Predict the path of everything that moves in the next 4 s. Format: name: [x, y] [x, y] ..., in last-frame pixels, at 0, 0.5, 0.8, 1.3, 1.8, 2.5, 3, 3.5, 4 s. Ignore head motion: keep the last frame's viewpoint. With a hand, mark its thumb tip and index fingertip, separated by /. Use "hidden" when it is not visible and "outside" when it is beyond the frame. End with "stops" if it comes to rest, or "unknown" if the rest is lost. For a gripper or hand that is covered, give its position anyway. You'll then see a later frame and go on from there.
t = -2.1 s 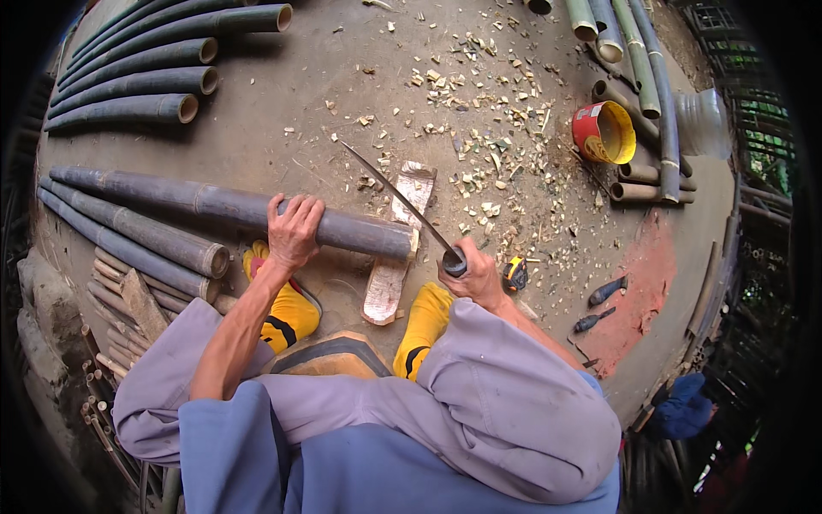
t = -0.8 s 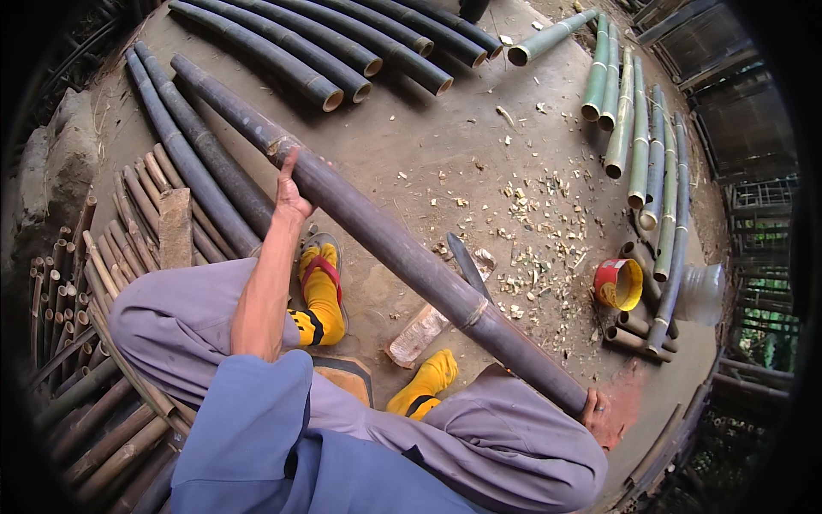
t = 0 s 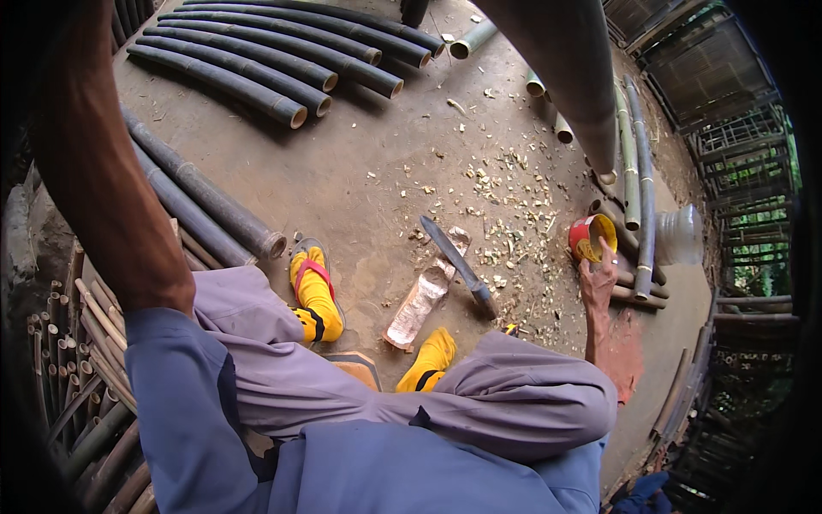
dark bamboo pole: [552, 45] [658, 34] [695, 37] [436, 253] [408, 260] [344, 220] [302, 207] stops
machete: [459, 263] [459, 263] [459, 263] [459, 263] [459, 263] [459, 263] [464, 258] [478, 266] [462, 263]
right hand: [598, 267]/[614, 242] [681, 253]/[684, 229] [752, 340]/[751, 295] [634, 380]/[625, 342] [570, 344]/[557, 332] [470, 331]/[497, 310] [469, 309]/[485, 293] [478, 330]/[491, 303] [474, 326]/[487, 304]

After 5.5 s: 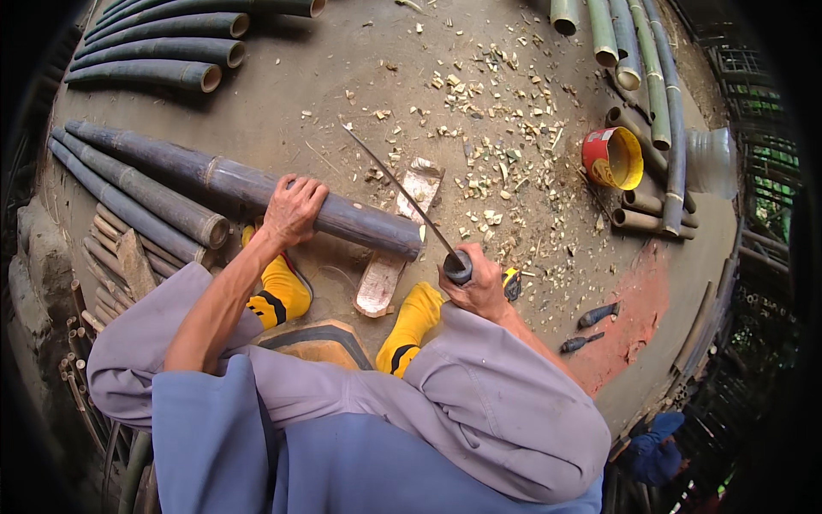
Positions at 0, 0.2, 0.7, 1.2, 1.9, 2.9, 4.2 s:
machete: [411, 200] [414, 219] [411, 193] [411, 216] [412, 225] [433, 200] [420, 209]
left hand: [309, 222]/[324, 194] [310, 219]/[325, 191] [316, 217]/[327, 193] [316, 205]/[326, 188] [314, 222]/[330, 190] stops

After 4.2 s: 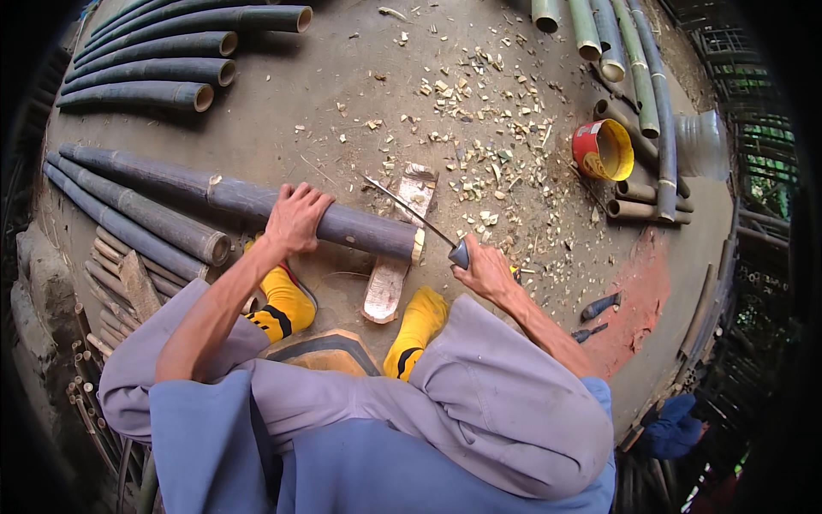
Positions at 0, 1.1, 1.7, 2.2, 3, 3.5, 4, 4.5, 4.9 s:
machete: [416, 215] [413, 208] [407, 215] [412, 204] [399, 196] [420, 215] [405, 200] [403, 228] [432, 232]
left hand: [311, 235]/[329, 201] [311, 221]/[321, 188] [314, 217]/[325, 196] [312, 239]/[330, 201] [321, 217]/[333, 195] [324, 215]/[334, 196] [314, 231]/[328, 199] [313, 229]/[331, 199] [318, 226]/[332, 197]
right hand: [455, 270]/[470, 249] [451, 271]/[462, 248] [449, 271]/[463, 249] [444, 273]/[460, 252] [440, 281]/[456, 260] [451, 266]/[464, 249] [440, 271]/[456, 252] [442, 284]/[456, 260] [452, 270]/[465, 254]

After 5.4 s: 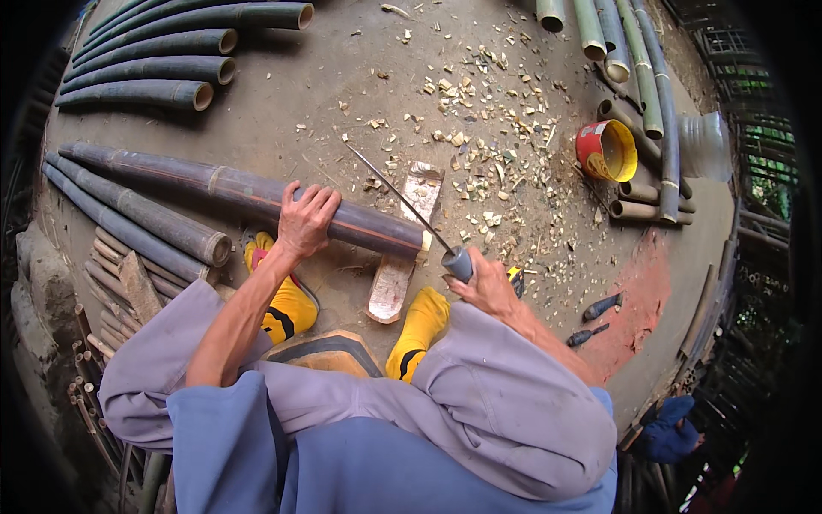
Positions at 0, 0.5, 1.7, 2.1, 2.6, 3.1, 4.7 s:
machete: [411, 207] [439, 237] [419, 216] [423, 222] [431, 192] [438, 231] [447, 197]
left hand: [322, 233]/[338, 195] [324, 219]/[336, 195] [328, 216]/[340, 195] [328, 213]/[337, 197] [316, 234]/[333, 204] [322, 232]/[339, 200] [307, 239]/[331, 199]

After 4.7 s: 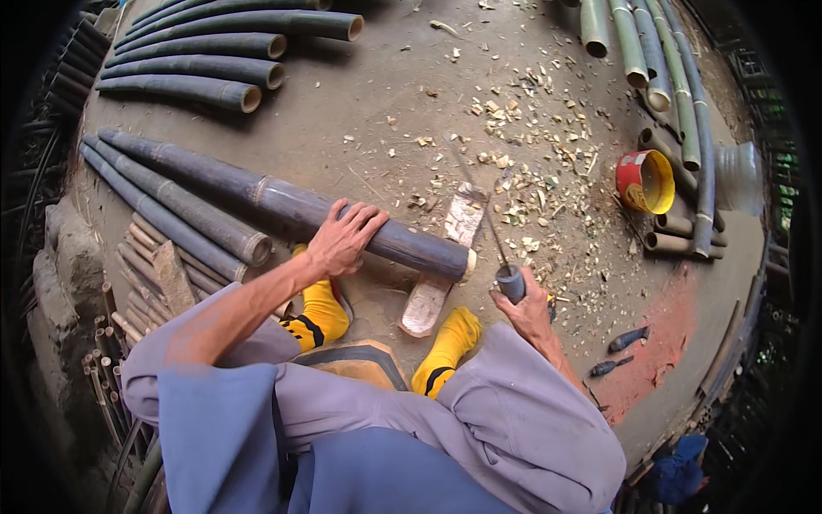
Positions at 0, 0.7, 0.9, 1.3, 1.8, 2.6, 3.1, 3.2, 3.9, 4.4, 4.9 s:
dark bamboo pole: [270, 197] [258, 185] [306, 199] [441, 234] [454, 243] [493, 249] [541, 269] [540, 281] [526, 261] [569, 279] [557, 287]
machete: [488, 218] [508, 297] [544, 317] [551, 299] [558, 321] [550, 316] [576, 334] [575, 330] [560, 322] [558, 310] [543, 294]
left hand: [348, 248]/[375, 211] [247, 203]/[262, 165] [282, 211]/[298, 175] [420, 262]/[454, 218] [340, 225]/[361, 192] [321, 224]/[331, 192] [517, 279]/[538, 246] [501, 282]/[537, 244] [297, 221]/[316, 189] [439, 268]/[463, 226] [348, 233]/[369, 202]
right hand: [495, 292]/[508, 275] [470, 349]/[488, 345] [481, 351]/[498, 353] [489, 341]/[506, 340] [493, 340]/[503, 346] [492, 335]/[504, 340] [507, 341]/[512, 346] [505, 341]/[510, 345] [498, 337]/[504, 341] [499, 336]/[516, 336] [523, 327]/[514, 329]

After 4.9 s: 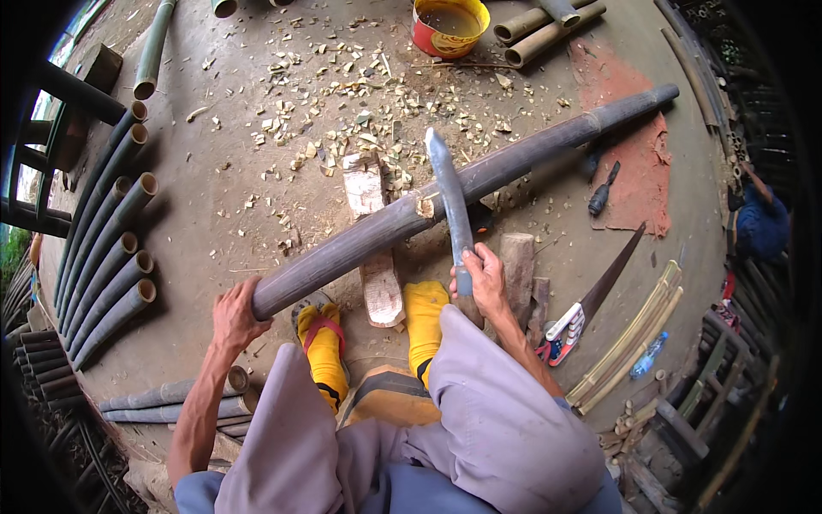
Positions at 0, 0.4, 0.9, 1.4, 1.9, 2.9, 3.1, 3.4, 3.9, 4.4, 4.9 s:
machete: [453, 206] [450, 197] [440, 204] [468, 185] [483, 177] [443, 188] [491, 167] [500, 165] [449, 178] [418, 203] [428, 193]
left hand: [267, 318]/[257, 285] [254, 321]/[246, 296] [254, 324]/[243, 298] stops
right hand: [464, 250]/[462, 259] [460, 239]/[457, 250] [458, 243]/[457, 252] [459, 242]/[456, 252] [473, 227]/[468, 236] [446, 237]/[444, 247] [474, 221]/[467, 231] [465, 221]/[461, 231] [460, 224]/[458, 237] [440, 237]/[442, 251] [437, 237]/[439, 249]

